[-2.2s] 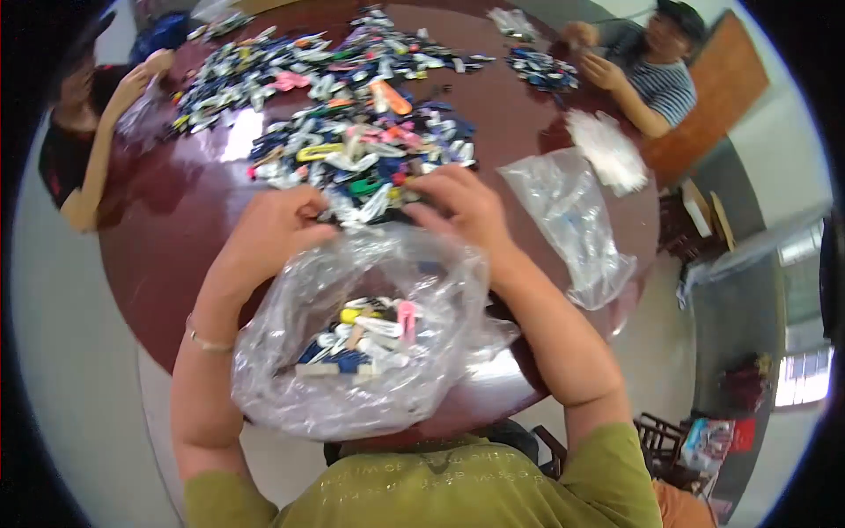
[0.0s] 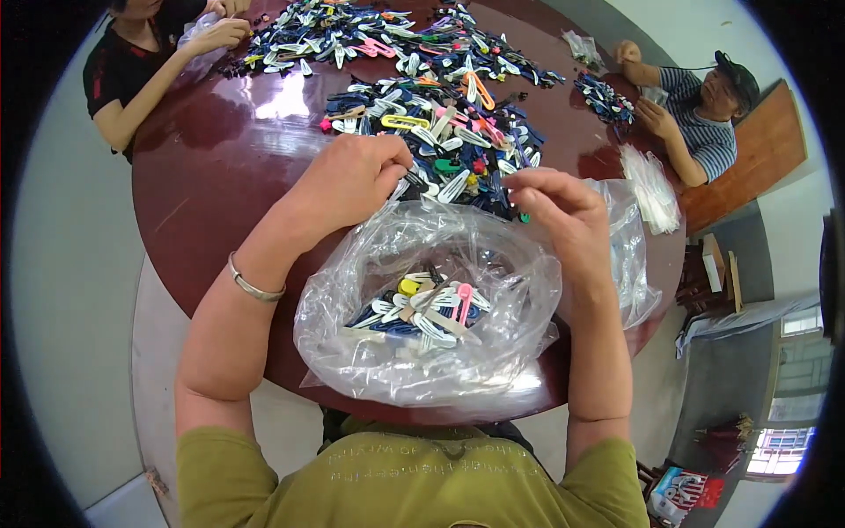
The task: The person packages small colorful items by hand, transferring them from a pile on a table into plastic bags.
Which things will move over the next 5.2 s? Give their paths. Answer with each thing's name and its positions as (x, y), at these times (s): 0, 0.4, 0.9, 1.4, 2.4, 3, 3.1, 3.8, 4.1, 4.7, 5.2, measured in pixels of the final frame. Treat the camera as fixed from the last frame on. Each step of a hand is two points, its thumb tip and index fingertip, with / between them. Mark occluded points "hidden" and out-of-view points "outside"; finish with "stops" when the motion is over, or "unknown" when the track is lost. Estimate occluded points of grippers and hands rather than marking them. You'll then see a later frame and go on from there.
white snap hair clip: hidden hidden hidden hidden hidden hidden hidden hidden hidden (492, 199) (430, 291)
left hand: (398, 169)/(403, 168) (409, 172)/(414, 172) (418, 170)/(426, 167) (414, 179)/(417, 176) (394, 187)/(384, 167) (404, 188)/(408, 159) (400, 205)/(396, 172) (408, 215)/(397, 179) (410, 211)/(393, 176) (396, 213)/(393, 182) (404, 205)/(405, 186)
right hand: (525, 197)/(522, 179) (483, 206)/(475, 183) (481, 191)/(485, 182) (510, 184)/(515, 177) (492, 158)/(492, 160) (466, 204)/(461, 180) (467, 205)/(463, 182) (487, 210)/(482, 201) (476, 237)/(472, 221) (516, 190)/(515, 193) (460, 226)/(453, 209)

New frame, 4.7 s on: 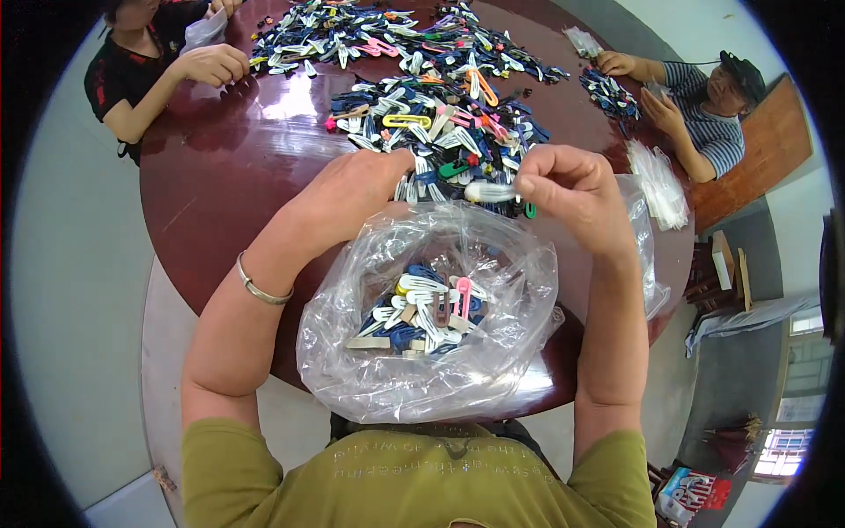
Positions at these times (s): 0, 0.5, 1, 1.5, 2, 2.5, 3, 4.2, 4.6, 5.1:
white snap hair clip: (491, 193) (434, 287) (434, 287) (434, 287) (434, 287) (434, 287) hidden hidden hidden hidden
white snap hair clip: hidden hidden (479, 221) (426, 316) (426, 316) (426, 316) hidden hidden hidden hidden
white snap hair clip: hidden hidden hidden hidden hidden (466, 161) (424, 289) (424, 289) hidden hidden
white snap hair clip: hidden hidden hidden hidden hidden hidden hidden (454, 176) (431, 284) (431, 284)
navy snap hair clip: hidden hidden hidden hidden hidden hidden hidden hidden (445, 193) (448, 175)
left hand: (398, 209)/(395, 178) (406, 201)/(407, 182) (379, 177)/(372, 164) (385, 185)/(385, 172) (351, 187)/(337, 166) (393, 197)/(391, 176) (401, 205)/(397, 178) (406, 202)/(411, 181) (409, 201)/(413, 185) (402, 187)/(400, 182)
right hand: (517, 184)/(515, 186) (463, 221)/(456, 205) (487, 199)/(487, 194) (458, 219)/(449, 194) (460, 210)/(449, 194) (486, 175)/(486, 177) (460, 186)/(453, 166) (477, 179)/(476, 172) (459, 202)/(441, 182) (460, 176)/(462, 165)

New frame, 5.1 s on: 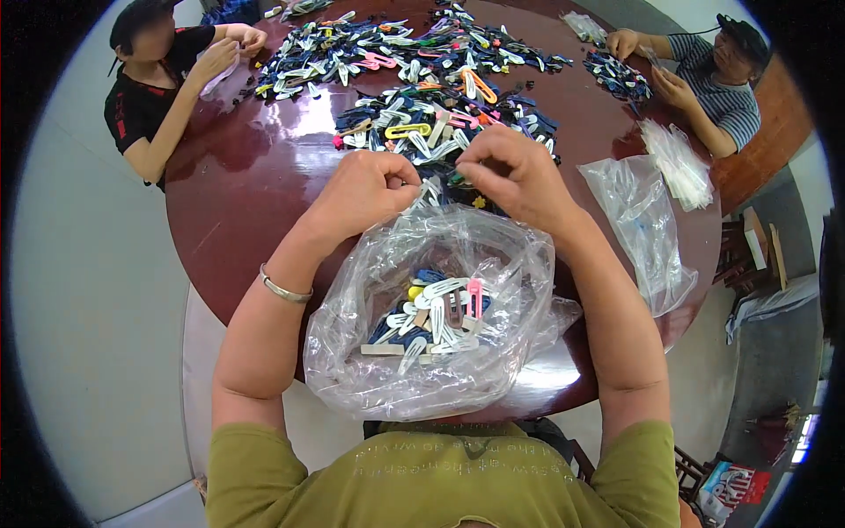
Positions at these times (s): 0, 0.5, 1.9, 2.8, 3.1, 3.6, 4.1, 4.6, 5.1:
navy snap hair clip: (452, 178) (445, 228) hidden hidden hidden hidden hidden hidden hidden
black snap hair clip: hidden hidden hidden (457, 188) (485, 140) (419, 323) stops
left hand: (411, 194)/(409, 190) (409, 190)/(405, 188) (412, 231)/(408, 198) (414, 196)/(408, 182) (412, 179)/(407, 176) (408, 190)/(406, 182) (416, 200)/(417, 179) (418, 182)/(420, 180) (411, 182)/(410, 170)
right hand: (464, 177)/(465, 166) (472, 165)/(464, 161) (470, 229)/(462, 201) (465, 176)/(469, 176) (481, 162)/(475, 155) (465, 213)/(456, 189) (461, 207)/(458, 185) (457, 204)/(459, 185) (492, 177)/(491, 170)

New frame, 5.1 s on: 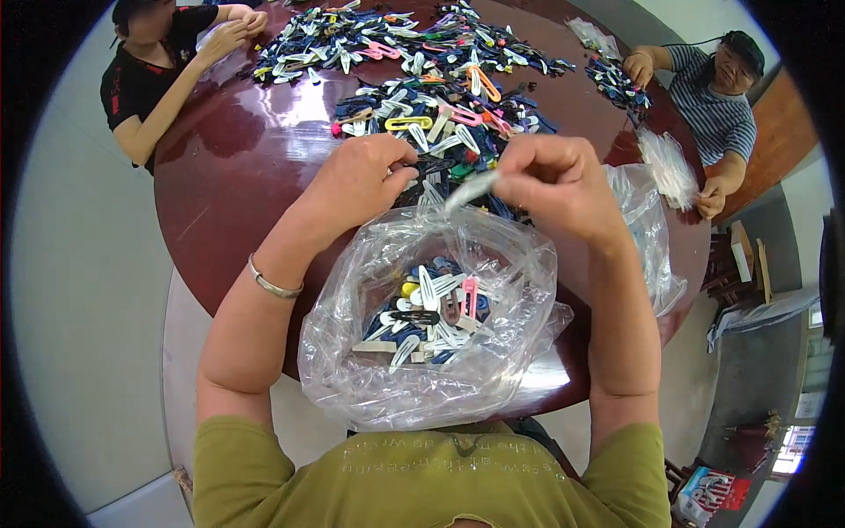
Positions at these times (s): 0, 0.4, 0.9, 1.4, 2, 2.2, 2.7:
white snap hair clip: (471, 190) (429, 288) stops
white snap hair clip: hidden (441, 195) (471, 185) (445, 287) hidden hidden hidden
left hand: (411, 175)/(411, 162) (416, 185)/(416, 174) (389, 186)/(378, 180) (402, 192)/(392, 186) (415, 196)/(405, 175) (403, 225)/(380, 189) (419, 223)/(407, 181)
right hand: (497, 175)/(497, 167) (459, 193)/(460, 181) (490, 180)/(491, 178) (461, 192)/(458, 174) (488, 167)/(492, 163) (496, 185)/(494, 172) (475, 212)/(470, 196)

